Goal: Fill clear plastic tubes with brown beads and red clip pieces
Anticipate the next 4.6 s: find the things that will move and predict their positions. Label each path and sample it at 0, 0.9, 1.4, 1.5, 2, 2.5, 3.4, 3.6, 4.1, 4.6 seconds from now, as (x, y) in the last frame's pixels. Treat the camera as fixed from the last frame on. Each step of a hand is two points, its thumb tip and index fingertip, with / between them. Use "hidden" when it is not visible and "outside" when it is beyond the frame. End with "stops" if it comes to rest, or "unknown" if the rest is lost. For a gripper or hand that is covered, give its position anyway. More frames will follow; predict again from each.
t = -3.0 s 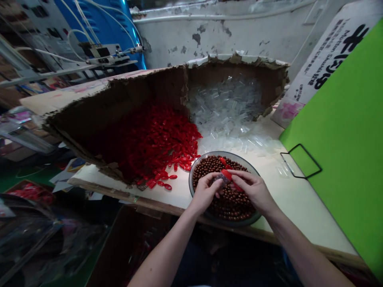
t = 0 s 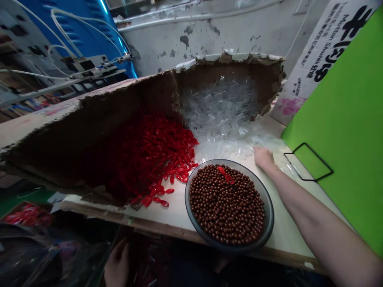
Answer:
clear plastic bead tube: (256, 149) (238, 173) (221, 197) (222, 200) (224, 194) (226, 201) (220, 200) (229, 203) (226, 201) (230, 204)
red clip cap: (226, 175) (226, 175) (226, 175) (226, 175) (226, 175) (226, 175) (234, 176) (242, 181) (239, 198) (243, 207)
right hand: (256, 153)/(253, 149) (230, 195)/(226, 202) (222, 202)/(217, 192) (224, 202)/(219, 192) (230, 198)/(222, 183) (237, 197)/(236, 189) (235, 188)/(230, 178) (241, 195)/(233, 184) (239, 206)/(234, 193) (241, 206)/(233, 194)

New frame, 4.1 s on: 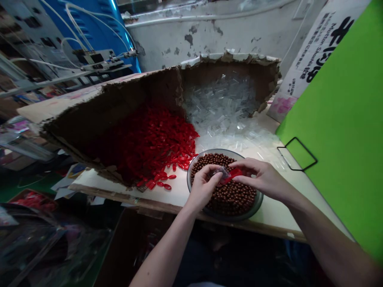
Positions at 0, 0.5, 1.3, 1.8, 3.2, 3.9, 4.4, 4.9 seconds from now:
clear plastic bead tube: (223, 174) (226, 177) (225, 179) (234, 193) hidden hidden hidden hidden
red clip cap: (234, 173) (236, 179) (233, 177) (243, 191) hidden hidden hidden hidden
left hand: (222, 173)/(222, 170) (225, 176)/(226, 175) (224, 173)/(224, 173) (235, 187)/(236, 189) unknown
right hand: (234, 178)/(230, 169) (235, 175)/(229, 169) (234, 171)/(230, 163) (242, 156)/(221, 154) (214, 142)/(213, 132) (251, 165)/(247, 161) (253, 167)/(249, 164) (258, 169)/(253, 166)

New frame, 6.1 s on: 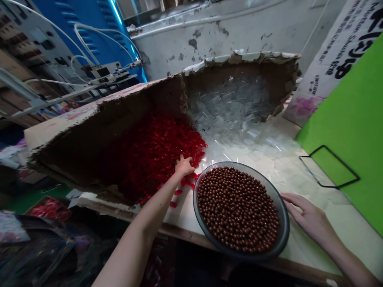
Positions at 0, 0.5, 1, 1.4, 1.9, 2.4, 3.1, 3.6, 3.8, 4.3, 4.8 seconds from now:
handful of red clip caps: (187, 170) (208, 175) (244, 185) (244, 194) stops
handful of red clip caps: hidden hidden hidden hidden (189, 175) (193, 159) (234, 177) stops
clear plastic bead tube: hidden hidden hidden hidden hidden hidden (318, 212) (274, 204) (259, 214) (246, 212) (233, 209)
right hand: (284, 203)/(280, 197) (295, 208)/(288, 202) (297, 209)/(289, 202) (299, 211)/(292, 205) (289, 209)/(283, 204) (304, 209)/(296, 204) (304, 212)/(307, 200) (270, 208)/(269, 200) (259, 217)/(254, 210) (247, 208)/(243, 210) (232, 217)/(231, 209)

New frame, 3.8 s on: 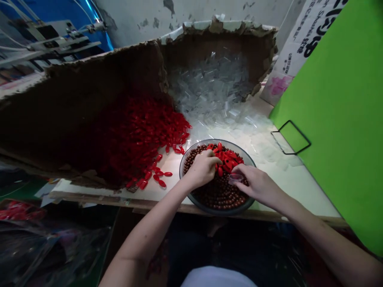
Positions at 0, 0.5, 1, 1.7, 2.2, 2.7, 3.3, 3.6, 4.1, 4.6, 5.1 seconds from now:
clear plastic bead tube: (236, 179) (225, 178) (215, 178) (216, 168) (218, 166) (213, 168) (197, 167) (198, 170) (213, 172) (214, 173) (219, 176)
red clip cap: hidden hidden hidden hidden hidden hidden (232, 173) (224, 169) (226, 172) (223, 171) (224, 169)
left hand: (214, 165)/(222, 166) (199, 176)/(208, 164) (197, 178)/(206, 163) (223, 179)/(220, 162) (222, 180)/(217, 163) (217, 178)/(212, 162) (199, 169)/(196, 166) (199, 171)/(196, 169) (214, 174)/(214, 170) (216, 173)/(216, 170) (220, 174)/(219, 171)
right hand: (235, 181)/(232, 176) (226, 177)/(224, 179) (214, 184)/(213, 179) (225, 170)/(221, 157) (228, 172)/(223, 170) (220, 184)/(217, 183) (234, 167)/(230, 166) (220, 170)/(225, 165) (225, 166)/(226, 157) (228, 171)/(218, 161) (227, 171)/(222, 160)

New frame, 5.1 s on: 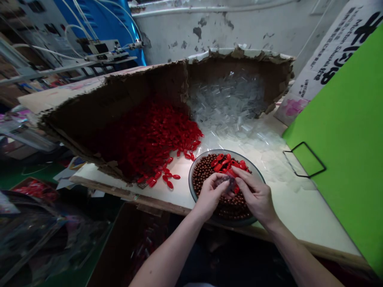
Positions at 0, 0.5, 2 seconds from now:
clear plastic bead tube: (228, 183) (233, 185) (238, 202)
red clip cap: (234, 178) (238, 173) (244, 203)
left hand: (230, 181)/(229, 179) (234, 182)/(233, 178) (242, 191)/(238, 205)
right hand: (237, 180)/(233, 169) (241, 182)/(239, 167) (239, 171)/(216, 177)

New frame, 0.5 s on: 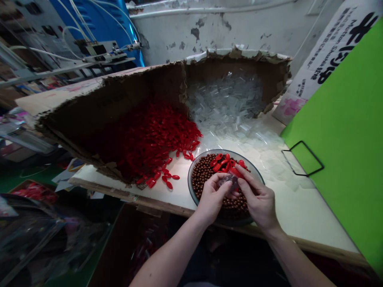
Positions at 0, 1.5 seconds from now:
clear plastic bead tube: (232, 185) (237, 201)
red clip cap: (236, 173) (243, 203)
left hand: (232, 181)/(232, 178) (241, 190)/(238, 205)
right hand: (240, 181)/(238, 167) (238, 171)/(215, 177)

